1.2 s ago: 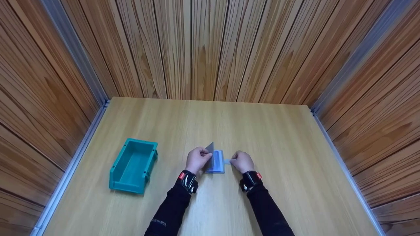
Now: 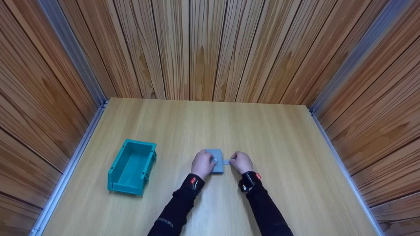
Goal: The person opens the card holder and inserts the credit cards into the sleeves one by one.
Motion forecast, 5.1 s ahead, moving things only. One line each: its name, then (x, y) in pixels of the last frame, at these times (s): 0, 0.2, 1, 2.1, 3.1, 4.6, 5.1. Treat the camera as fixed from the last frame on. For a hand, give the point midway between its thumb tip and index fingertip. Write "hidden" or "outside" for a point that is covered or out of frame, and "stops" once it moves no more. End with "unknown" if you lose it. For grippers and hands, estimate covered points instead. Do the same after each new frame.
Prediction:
right hand: (235, 162) (235, 162) (238, 159) (237, 160) (225, 158) (221, 159) (219, 160)

